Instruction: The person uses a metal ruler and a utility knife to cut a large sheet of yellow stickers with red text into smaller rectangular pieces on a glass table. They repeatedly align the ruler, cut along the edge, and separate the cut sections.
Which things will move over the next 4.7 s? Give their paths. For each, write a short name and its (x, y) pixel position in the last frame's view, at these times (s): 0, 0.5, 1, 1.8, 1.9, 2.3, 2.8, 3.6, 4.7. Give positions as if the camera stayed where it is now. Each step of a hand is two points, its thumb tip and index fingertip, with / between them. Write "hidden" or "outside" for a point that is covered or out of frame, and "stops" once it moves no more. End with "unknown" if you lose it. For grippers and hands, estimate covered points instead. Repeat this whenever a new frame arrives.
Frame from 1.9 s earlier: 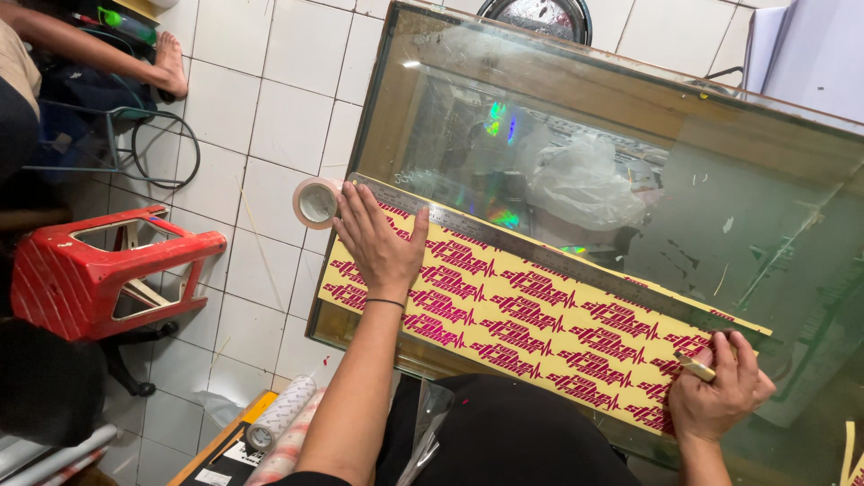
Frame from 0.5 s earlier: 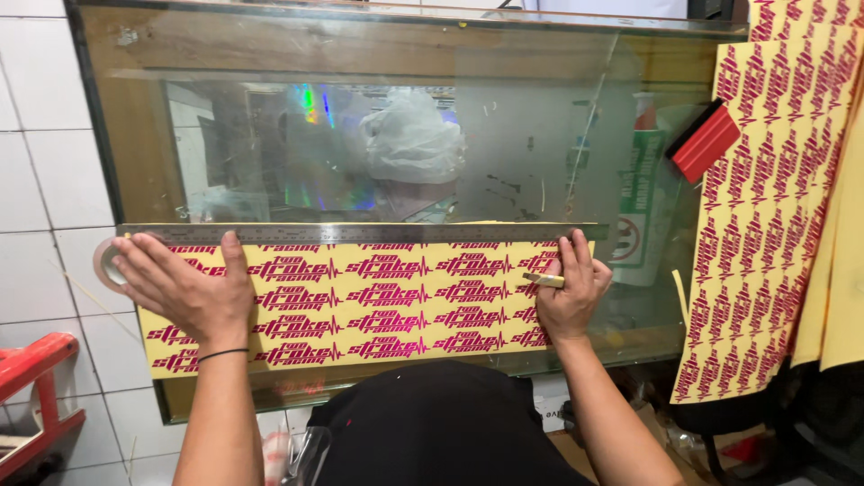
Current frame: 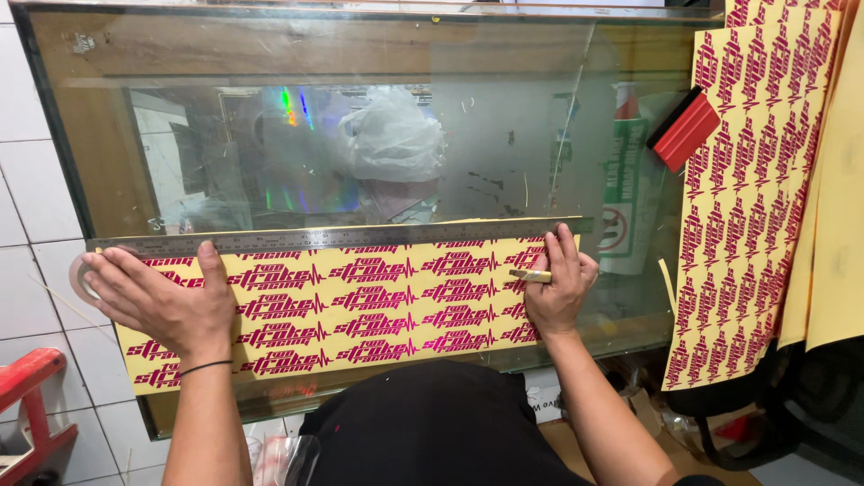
long metal ruler: (344, 238) (346, 236) (359, 240) (363, 239) (362, 240) (343, 243) (322, 251) (324, 249) (370, 252)
yellow utility knife: (533, 275) (532, 275) (530, 278) (533, 275) (531, 275) (484, 239) (118, 231) (163, 243) (235, 230)
left hand: (204, 244)/(107, 249) (203, 244)/(106, 249) (203, 245)/(93, 251) (191, 250)/(87, 256) (196, 250)/(88, 255) (218, 250)/(92, 255) (212, 254)/(100, 255) (219, 247)/(105, 248) (333, 250)/(233, 248)
right hand: (544, 258)/(547, 235) (543, 258)/(545, 234) (536, 260)/(538, 238) (540, 260)/(542, 237) (540, 260)/(543, 237) (483, 243)/(485, 218) (152, 241)/(125, 224) (198, 253)/(197, 242) (266, 222)/(277, 221)

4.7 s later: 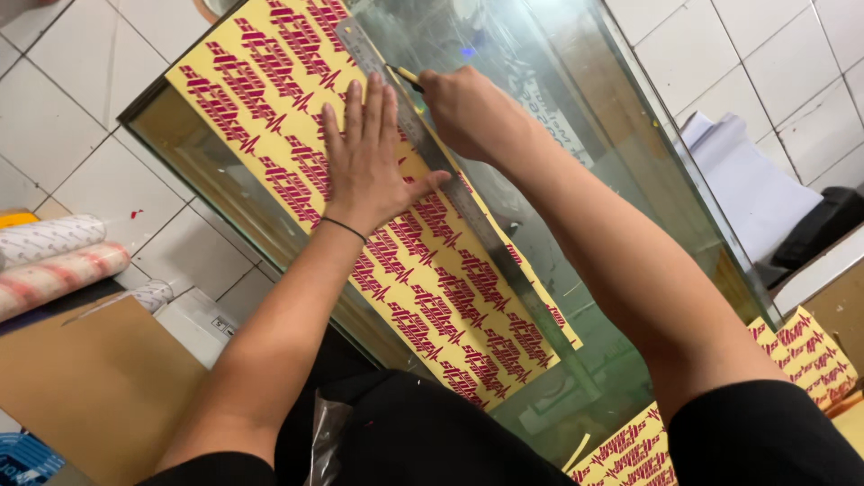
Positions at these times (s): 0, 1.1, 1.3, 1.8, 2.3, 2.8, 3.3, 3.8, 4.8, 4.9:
long metal ruler: (466, 205) (471, 212) (473, 209) (514, 294) (530, 313) (503, 256) (504, 255) (497, 240) stops
yellow utility knife: (409, 78) (425, 117) (463, 171) (492, 206) (491, 202) stops
left hand: (451, 172)/(388, 87) (454, 176)/(389, 85) (457, 174)/(390, 87) (490, 247)/(437, 169) (522, 285)/(453, 194) (524, 273)/(465, 200) (527, 290)/(466, 200) (526, 279)/(462, 198) stops
right hand: (434, 101)/(436, 110) (438, 146)/(443, 147) (466, 197)/(475, 199) (509, 234)/(501, 220) (513, 221)/(505, 222) (512, 220)/(503, 214) (516, 220)/(505, 222) stops

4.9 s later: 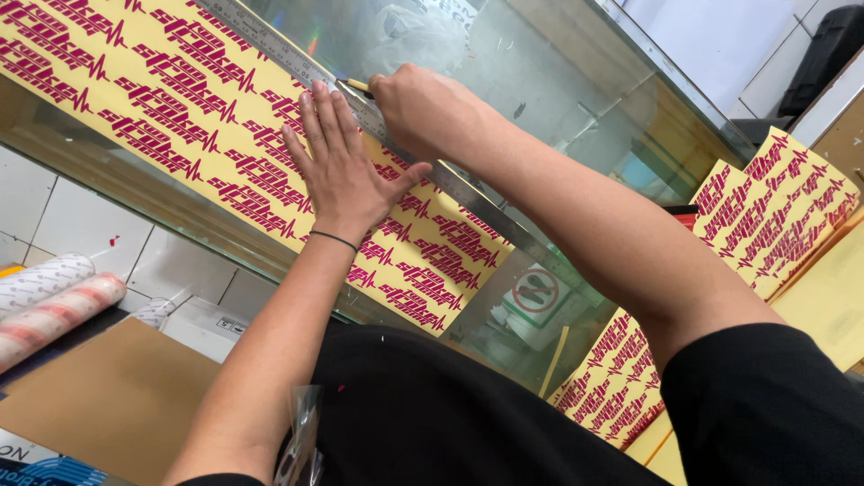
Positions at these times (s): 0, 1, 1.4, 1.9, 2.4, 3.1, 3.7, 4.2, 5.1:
long metal ruler: (385, 130) (405, 152) (405, 152) (411, 155) (403, 155) (407, 156) (391, 128) (538, 134) (491, 92)
yellow utility knife: (358, 88) (469, 185) (467, 178) (461, 168) (489, 205) (558, 258) (517, 215) (585, 226) (467, 196)
left hand: (431, 165)/(332, 91) (429, 169)/(337, 95) (476, 219)/(415, 157) (494, 224)/(415, 159) (485, 220)/(414, 157) (475, 229)/(405, 163) (437, 247)/(398, 182) (412, 135)/(424, 117) outside
right hand: (395, 101)/(398, 106) (487, 205)/(475, 186) (490, 192)/(482, 192) (485, 176)/(493, 193) (505, 228)/(499, 213) (567, 283)/(561, 251) (505, 249)/(528, 234) (552, 233)/(570, 226) (435, 183)/(451, 195)

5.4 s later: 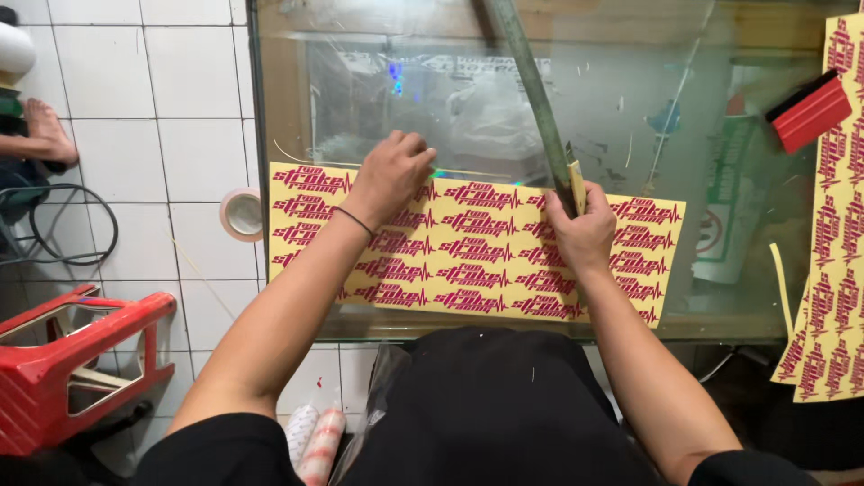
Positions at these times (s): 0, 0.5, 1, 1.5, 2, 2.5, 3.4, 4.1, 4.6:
yellow sticker sheet with red text: (473, 248) (473, 248) (473, 248) (473, 248) (473, 248) (496, 246) (493, 267) (359, 92) (429, 182)
long metal ruler: (537, 101) (542, 98) (537, 119) (691, 173) (757, 224) (729, 224) (734, 156) (699, 133) (664, 144)
yellow utility knife: (576, 184) (578, 192) (571, 195) (695, 280) (738, 330) (730, 318) (733, 273) (715, 253) (688, 251)
long thin yellow offcut strip: (354, 166) (299, 127) hidden hidden hidden hidden hidden hidden hidden
left hand: (429, 167)/(424, 165) (261, 111)/(263, 116) (150, 213)/(149, 205) (199, 239)/(187, 236) (230, 225)/(211, 230) (562, 294)/(563, 248) (524, 238)/(506, 228) (280, 100)/(271, 109) (385, 255)/(395, 266)
right hand: (551, 196)/(563, 197) (551, 200)/(567, 203) (548, 201)/(564, 204) (662, 274)/(672, 286) (709, 325)/(716, 332) (703, 316)/(716, 321) (702, 270)/(714, 276) (683, 258)/(699, 261) (661, 256)/(680, 255)

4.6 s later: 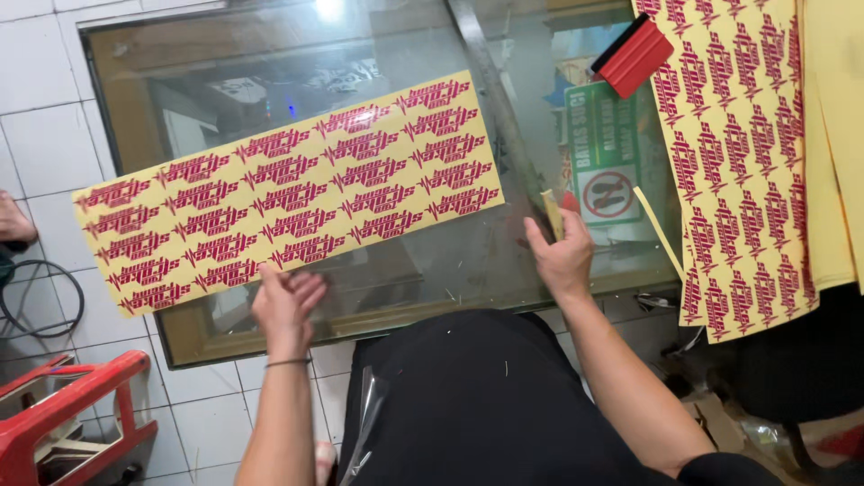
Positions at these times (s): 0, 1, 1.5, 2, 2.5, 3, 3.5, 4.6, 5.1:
long metal ruler: (502, 115) (480, 163) stops
yellow utility knife: (552, 213) (535, 201) stops
left hand: (258, 267)/(279, 278) (487, 149)/(464, 80) (489, 150)/(465, 81) (490, 152)/(468, 81) (490, 154)/(467, 82) stops
right hand: (529, 223)/(548, 218) (497, 232)/(550, 187) (506, 229)/(549, 188) stops

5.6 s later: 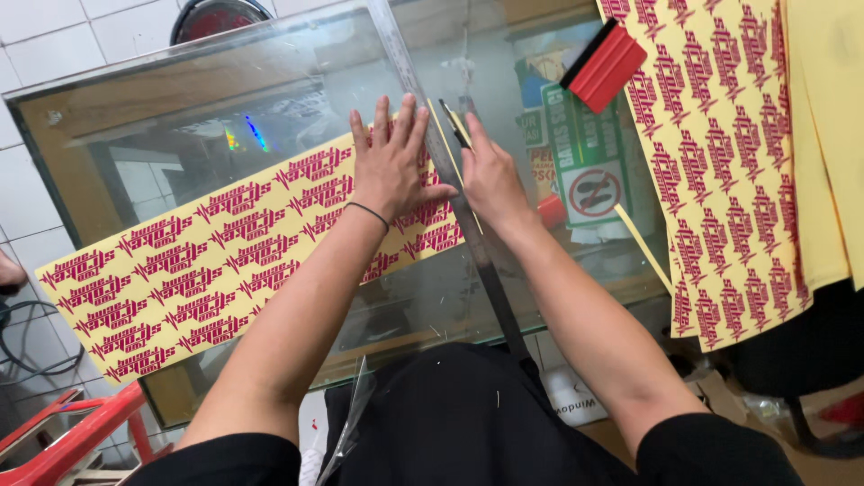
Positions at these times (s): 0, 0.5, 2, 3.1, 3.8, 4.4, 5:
yellow sticker sheet with red text: (257, 240) (257, 240) (257, 240) (257, 240) (319, 239) (349, 242) (361, 250)
long metal ruler: (450, 182) (447, 178) hidden (494, 131) (459, 133) (293, 219) (288, 232)
yellow utility knife: (456, 126) (439, 126) (492, 256) (571, 233) (538, 228) (446, 245) (471, 199)
left hand: (459, 193)/(425, 110) (459, 192)/(426, 113) (441, 213)/(416, 166) (513, 255)/(508, 255) (452, 261)/(416, 227) (201, 294)/(144, 291) (170, 250)/(116, 249)
right hand: (467, 151)/(467, 118) (456, 155)/(445, 126) (489, 282)/(504, 280) (549, 250)/(570, 225) (509, 238)/(527, 220) (450, 259)/(451, 238) (463, 201)/(470, 176)

